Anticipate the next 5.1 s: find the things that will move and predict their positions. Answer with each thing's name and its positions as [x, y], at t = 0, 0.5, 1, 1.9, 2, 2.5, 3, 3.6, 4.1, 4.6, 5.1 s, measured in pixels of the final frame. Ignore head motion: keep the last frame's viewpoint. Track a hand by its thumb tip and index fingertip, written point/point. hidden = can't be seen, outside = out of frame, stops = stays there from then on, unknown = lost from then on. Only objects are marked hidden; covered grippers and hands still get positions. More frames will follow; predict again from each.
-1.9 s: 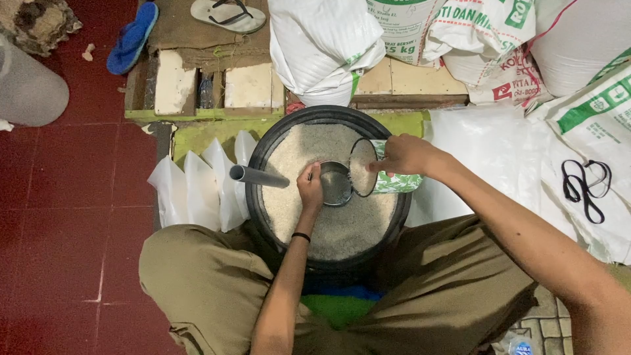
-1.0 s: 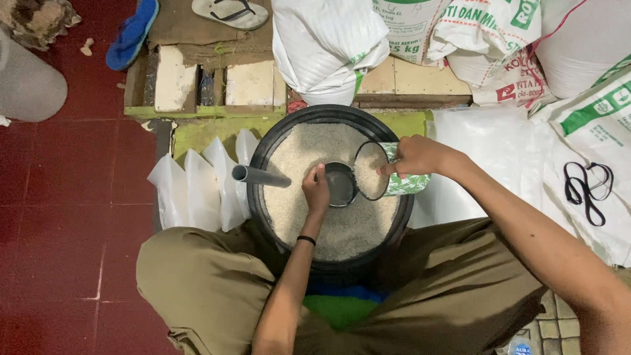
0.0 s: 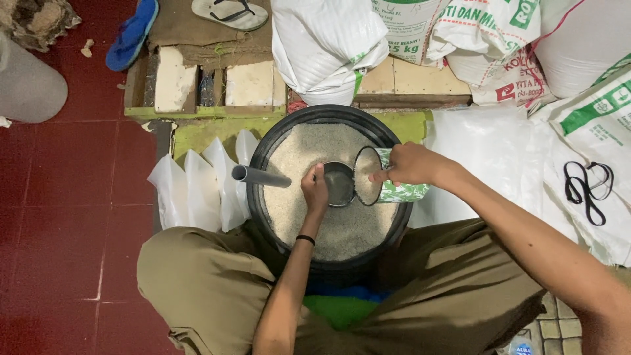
green and white patterned mug: [389, 177] [389, 175] [389, 175] [383, 172] [380, 171] [376, 170] [373, 170] [371, 172] stops
right hand: [378, 180]/[399, 188] [379, 180]/[402, 186] [372, 183]/[399, 189] [369, 179]/[398, 185] [366, 178]/[395, 179] [368, 175]/[392, 178] [364, 176]/[391, 179] [359, 180]/[389, 185] [356, 180]/[382, 170] [356, 180]/[391, 184] [361, 181]/[390, 182]

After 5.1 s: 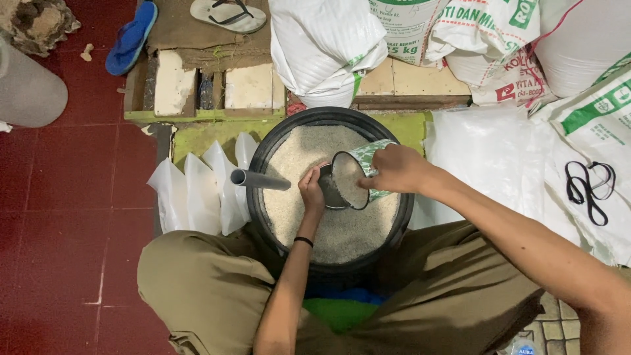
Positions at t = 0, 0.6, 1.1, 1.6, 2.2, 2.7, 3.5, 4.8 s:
green and white patterned mug: [367, 175] [372, 174] [376, 176] [377, 180] [380, 180] [379, 179] [381, 177] [385, 174]

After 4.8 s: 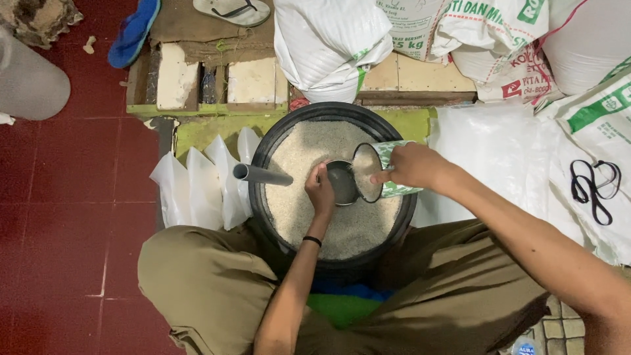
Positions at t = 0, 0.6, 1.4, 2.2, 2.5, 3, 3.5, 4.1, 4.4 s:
green and white patterned mug: [386, 172] [390, 176] [394, 180] [388, 174] [388, 173] [381, 170] [377, 170] stops
right hand: [371, 183]/[396, 175] [371, 181]/[401, 185] [383, 182]/[404, 193] [375, 173]/[399, 185] [370, 175]/[398, 184] [365, 176]/[384, 167] [361, 182]/[385, 172] [358, 185]/[384, 172] [361, 184]/[389, 181]

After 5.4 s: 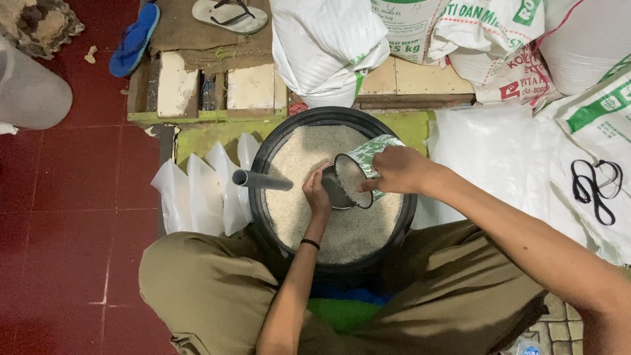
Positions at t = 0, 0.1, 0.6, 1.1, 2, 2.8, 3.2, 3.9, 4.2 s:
green and white patterned mug: [370, 172] [371, 171] [371, 172] [373, 173] [373, 174] [374, 173] [377, 173] [383, 171] [387, 169]
left hand: [319, 170]/[328, 162] [318, 170]/[327, 162] [318, 169]/[327, 161] [319, 169]/[328, 162] [320, 167]/[326, 160] [319, 168]/[331, 166] [319, 168]/[331, 165] [321, 168]/[325, 177] [321, 168]/[324, 178]

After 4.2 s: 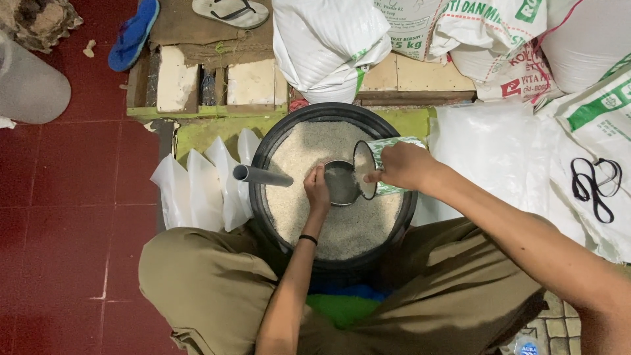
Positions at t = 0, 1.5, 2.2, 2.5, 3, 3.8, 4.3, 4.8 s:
green and white patterned mug: [387, 168] [385, 176] [389, 172] [386, 167] [379, 167] [377, 167] [372, 167] [371, 169]
left hand: [322, 166]/[324, 175] [322, 167]/[325, 176] [323, 166]/[325, 176] [323, 160]/[328, 171] [321, 162]/[332, 162] stops

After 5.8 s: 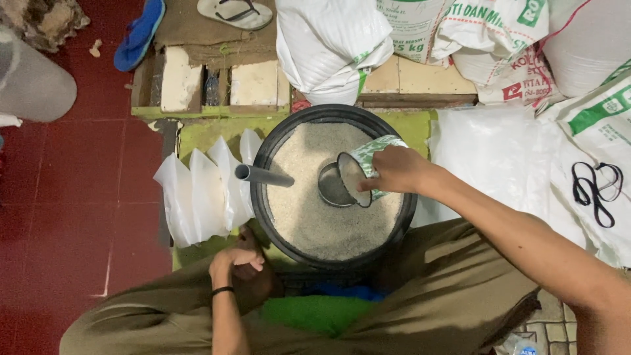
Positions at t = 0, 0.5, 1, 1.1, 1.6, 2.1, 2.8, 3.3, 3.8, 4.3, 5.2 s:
left hand: [256, 260]/[250, 268] [265, 238]/[245, 230] [269, 242]/[237, 229] [258, 233]/[236, 225] [255, 231]/[238, 228] [268, 251]/[250, 238] [316, 184]/[312, 177] [314, 183]/[314, 193] [315, 185]/[314, 193] [319, 190]/[316, 196] [322, 201]/[314, 201]
right hand: [354, 185]/[389, 182] [353, 179]/[386, 183] [349, 177]/[381, 182] [351, 181]/[382, 184] [349, 174]/[378, 180] [349, 175]/[380, 180] [351, 177]/[382, 177] [357, 181]/[384, 183] [363, 173]/[386, 177] [363, 185]/[389, 179] [365, 185]/[386, 176]

